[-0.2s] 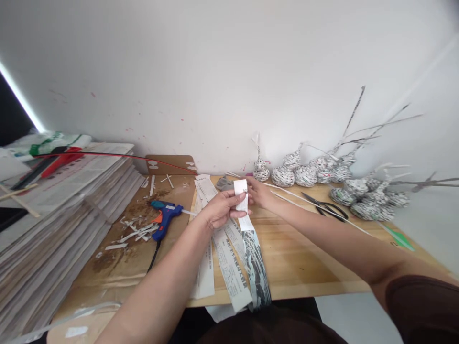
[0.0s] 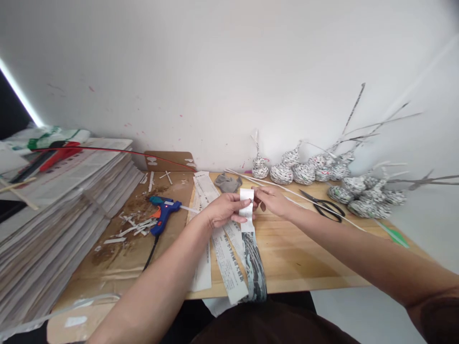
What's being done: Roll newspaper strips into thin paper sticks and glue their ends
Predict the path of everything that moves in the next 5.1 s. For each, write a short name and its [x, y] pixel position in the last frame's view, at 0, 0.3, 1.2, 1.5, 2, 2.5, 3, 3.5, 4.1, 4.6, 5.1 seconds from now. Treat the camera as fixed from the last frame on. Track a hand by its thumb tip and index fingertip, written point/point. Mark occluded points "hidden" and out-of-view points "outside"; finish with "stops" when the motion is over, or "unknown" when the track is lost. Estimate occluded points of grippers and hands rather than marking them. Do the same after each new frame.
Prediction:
left hand: [254, 201]/[256, 203] [251, 199]/[252, 201] [254, 196]/[254, 201] [254, 198]/[257, 200] [253, 199]/[257, 202] [256, 199]/[255, 203] [260, 203]/[258, 206] [258, 203]/[257, 205] [260, 204]/[262, 208] [263, 207]/[263, 210] [263, 206]/[264, 211]
right hand: [251, 187]/[252, 201] [247, 188]/[243, 192] [249, 196]/[245, 199] [252, 193]/[249, 198] [252, 194]/[251, 200] [249, 194]/[249, 198] [248, 194]/[257, 201] [250, 195]/[248, 200] [250, 194]/[254, 201] [249, 197]/[253, 202] [250, 199]/[250, 203]

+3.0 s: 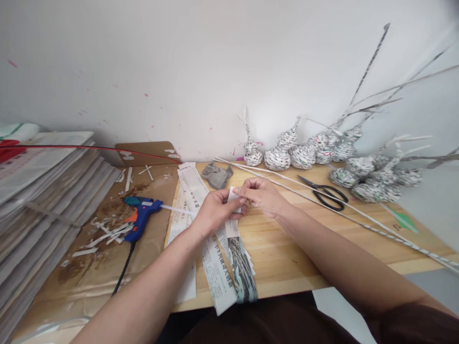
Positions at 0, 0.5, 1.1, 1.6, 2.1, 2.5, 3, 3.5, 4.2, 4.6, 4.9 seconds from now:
newspaper strip rolled into a stick: [235, 242] [235, 242] [239, 242] [240, 241] [242, 241] [242, 240] [246, 242] stops
left hand: [249, 199]/[248, 201] [247, 198]/[247, 200] [249, 199]/[253, 203] [253, 203]/[254, 205] [253, 202]/[255, 207] [256, 204]/[258, 210] [258, 207]/[262, 213] [260, 209]/[265, 215] stops
right hand: [234, 189]/[246, 196] [236, 190]/[236, 194] [236, 189]/[243, 195] [236, 193]/[242, 197] [236, 195]/[238, 198] [236, 193]/[246, 198] [237, 195]/[246, 198] [238, 195]/[240, 199] [240, 194]/[240, 199] [240, 195]/[241, 202] [241, 192]/[245, 198]

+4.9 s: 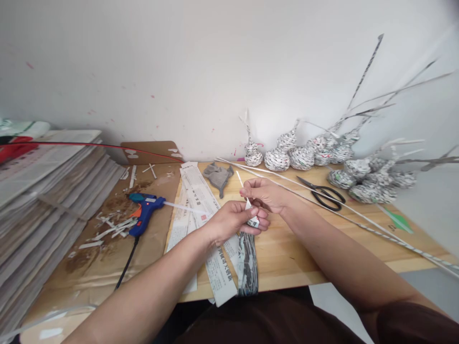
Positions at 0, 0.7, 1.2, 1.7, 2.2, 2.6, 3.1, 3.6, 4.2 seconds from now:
right hand: [241, 189]/[245, 196] [241, 190]/[246, 196] [242, 192]/[245, 197] [240, 190]/[237, 197] [241, 194]/[233, 199] [240, 192]/[249, 195] [241, 192]/[241, 200] [240, 193]/[248, 197] [242, 192]/[242, 198]

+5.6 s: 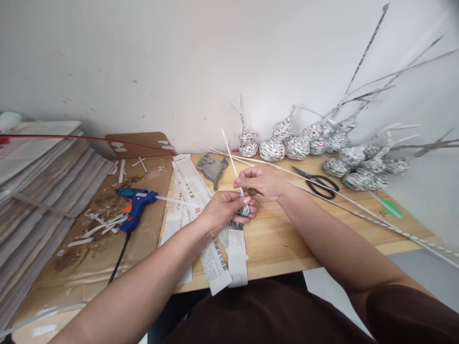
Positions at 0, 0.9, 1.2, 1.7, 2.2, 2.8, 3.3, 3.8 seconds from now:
right hand: [235, 182]/[237, 187] [236, 185]/[239, 188] [235, 186]/[237, 190] [237, 179]/[244, 184] [237, 177]/[237, 185] [237, 175]/[243, 181] [214, 173]/[212, 159] unknown

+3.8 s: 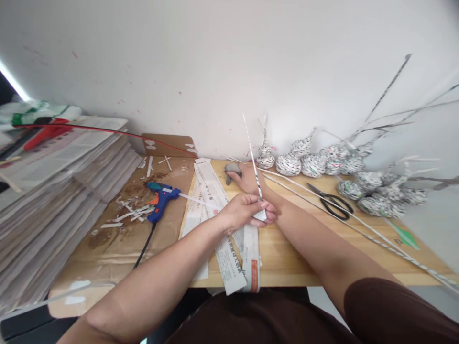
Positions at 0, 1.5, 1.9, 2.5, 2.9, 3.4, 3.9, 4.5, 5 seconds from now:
newspaper strip rolled into a stick: [260, 213] [264, 219] [264, 220] [266, 222] [268, 223] [268, 221] [268, 222] [271, 219] [267, 214]
left hand: [274, 201]/[275, 210] [276, 212]/[277, 217] [275, 210]/[277, 216] [278, 213]/[278, 218] [278, 213]/[278, 219] [278, 212]/[278, 218] [278, 213]/[278, 219] [280, 214]/[279, 219] [276, 205]/[275, 210]

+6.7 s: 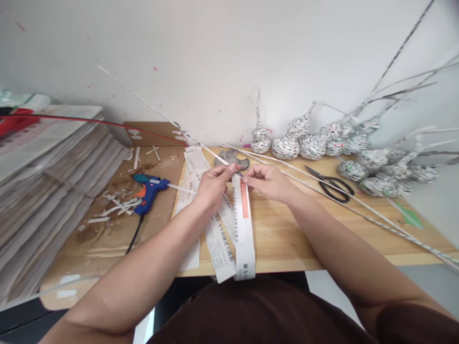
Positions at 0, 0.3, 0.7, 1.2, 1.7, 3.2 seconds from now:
newspaper strip rolled into a stick: [234, 172] [233, 172] [236, 175] [254, 192] [259, 197] [262, 197]
left hand: [238, 164]/[240, 168] [237, 163]/[240, 168] [242, 168]/[244, 173] [263, 190]/[262, 198] [270, 198]/[268, 207] [270, 202]/[272, 208]
right hand: [242, 181]/[248, 184] [244, 176]/[246, 182] [242, 186]/[247, 188] [257, 166]/[244, 170] [256, 168]/[251, 173] [257, 150]/[258, 159]

